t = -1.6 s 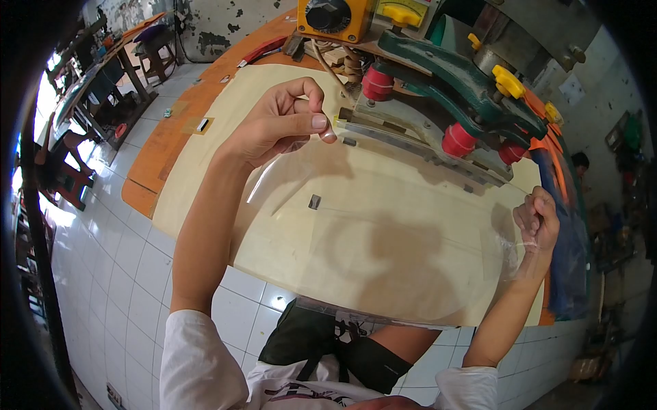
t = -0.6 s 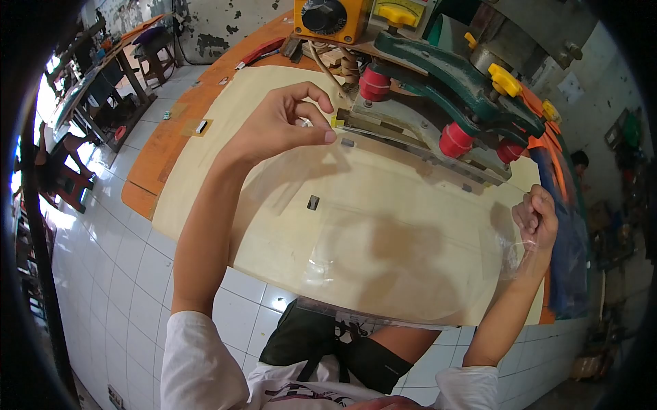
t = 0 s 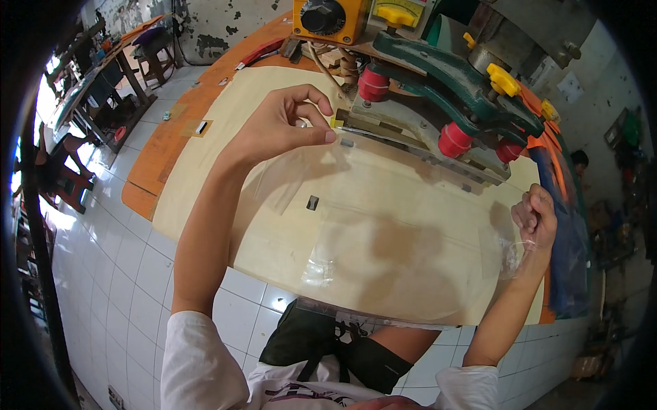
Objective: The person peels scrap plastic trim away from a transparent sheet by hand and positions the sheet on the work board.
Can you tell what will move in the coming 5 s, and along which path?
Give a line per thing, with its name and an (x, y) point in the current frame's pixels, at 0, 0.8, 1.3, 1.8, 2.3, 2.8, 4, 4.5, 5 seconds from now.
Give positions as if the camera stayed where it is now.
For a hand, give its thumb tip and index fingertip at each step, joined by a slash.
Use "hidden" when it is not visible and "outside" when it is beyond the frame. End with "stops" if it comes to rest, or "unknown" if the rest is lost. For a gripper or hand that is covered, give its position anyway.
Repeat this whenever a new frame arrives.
transparent plastic sheet: (395, 228) (395, 228) (391, 241) (386, 315) (393, 316) (382, 255) (384, 251) stops
left hand: (333, 139)/(325, 118) (332, 134)/(324, 120) (328, 143)/(325, 137) (248, 202)/(217, 193) (291, 172)/(252, 160) (316, 167)/(290, 166) (398, 290)/(402, 245) stops
right hand: (536, 193)/(535, 207) (535, 194)/(533, 207) (525, 207)/(522, 216) (569, 308)/(573, 312) (557, 262)/(570, 276) (481, 240)/(490, 241) (523, 211)/(520, 221) (556, 234)/(551, 233) (557, 258)/(560, 248)

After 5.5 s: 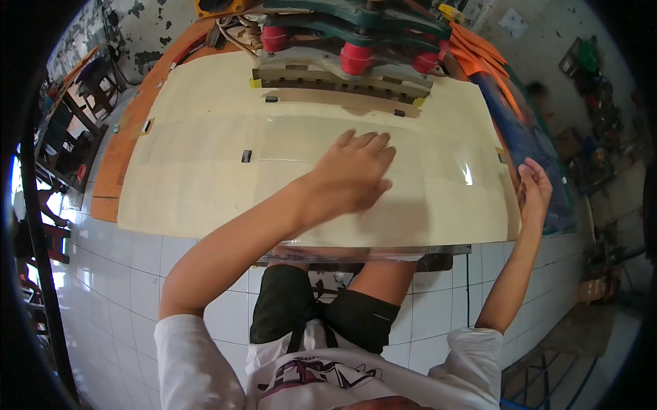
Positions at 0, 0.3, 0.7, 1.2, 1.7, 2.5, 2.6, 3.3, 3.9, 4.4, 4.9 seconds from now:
transparent plastic sheet: (331, 184) (338, 184) (336, 182) (336, 187) (338, 190) (341, 188) (342, 186) (340, 184) (339, 185) (343, 191) (341, 193)
left hand: (389, 185)/(390, 153) (406, 153)/(406, 133) (402, 153)/(405, 129) (404, 151)/(406, 128) (405, 151)/(407, 128) (406, 149)/(409, 128) (405, 148)/(411, 127) (409, 150)/(422, 139) stops
right hand: (522, 168)/(527, 158) (529, 164)/(530, 159) (503, 221)/(507, 212) (433, 262)/(436, 258) (448, 270)/(439, 253) (437, 257)/(427, 250) (438, 255)/(428, 248) (438, 262)/(430, 261) (437, 262)/(430, 263) (444, 265)/(429, 260) (445, 265)/(426, 263)

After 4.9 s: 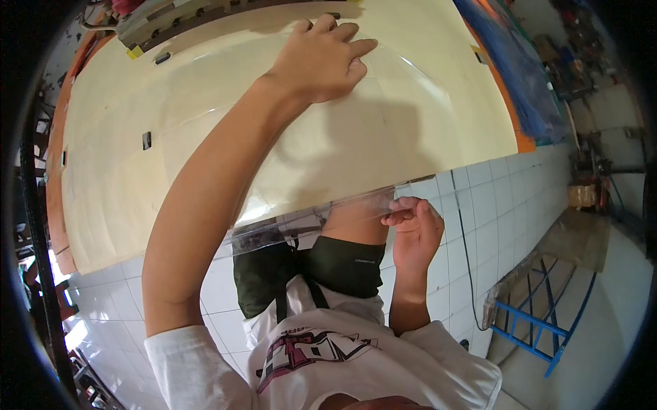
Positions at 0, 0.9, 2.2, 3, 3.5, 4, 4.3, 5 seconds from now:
transparent plastic sheet: (270, 138) (265, 141) (174, 169) (198, 148) (180, 154) (198, 157) (197, 150) (186, 151)
left hand: (356, 59)/(366, 40) (352, 60)/(363, 38) (65, 157)/(60, 151) (78, 138)/(74, 135) (50, 161)/(45, 150) (178, 262)/(168, 261) (184, 258)/(173, 252) (168, 257)/(159, 244)
right hand: (430, 203)/(403, 202) (429, 208)/(389, 202) (297, 108)/(296, 66) (195, 108)/(193, 70) (180, 115)/(171, 83) (179, 114)/(162, 74) (177, 95)/(145, 67) (176, 80)/(149, 78)

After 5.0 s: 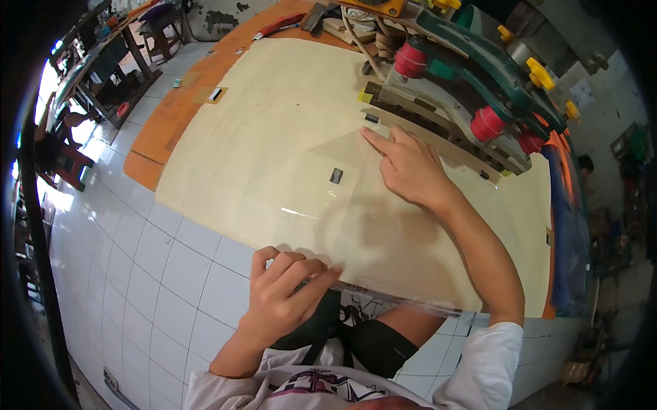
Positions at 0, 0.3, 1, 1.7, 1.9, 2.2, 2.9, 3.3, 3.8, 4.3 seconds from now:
transparent plastic sheet: (390, 223) (390, 222) (374, 230) (367, 231) (369, 232) (371, 231) (379, 231) (380, 230) (380, 231) (373, 234)
left hand: (322, 280)/(334, 270) (317, 281)/(322, 274) (308, 281)/(312, 276) (298, 277)/(312, 285) (304, 279)/(315, 288) (308, 274)/(316, 282) (310, 276)/(313, 287) (311, 276)/(314, 287) (312, 276)/(314, 289) (317, 278)/(329, 287)

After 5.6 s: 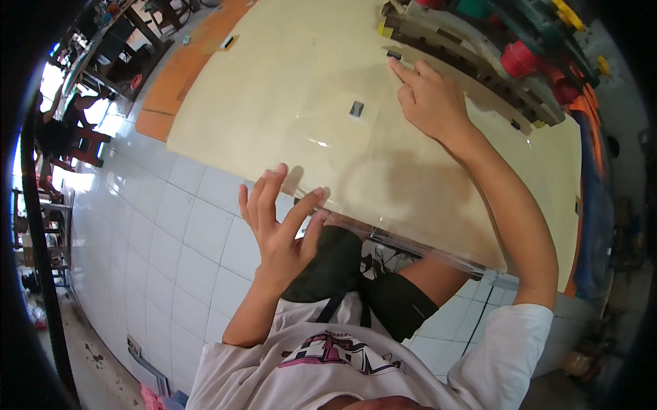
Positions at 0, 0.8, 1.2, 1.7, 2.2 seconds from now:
transparent plastic sheet: (400, 174) (392, 155) (425, 165) (413, 161) (414, 161)
left hand: (319, 214)/(312, 194) (207, 21)/(208, 31) (250, 28)/(244, 37) stops
right hand: (409, 88)/(397, 65) (488, 244)/(499, 217) (564, 234)/(580, 229) (535, 286)/(561, 274) (531, 287)/(543, 277)

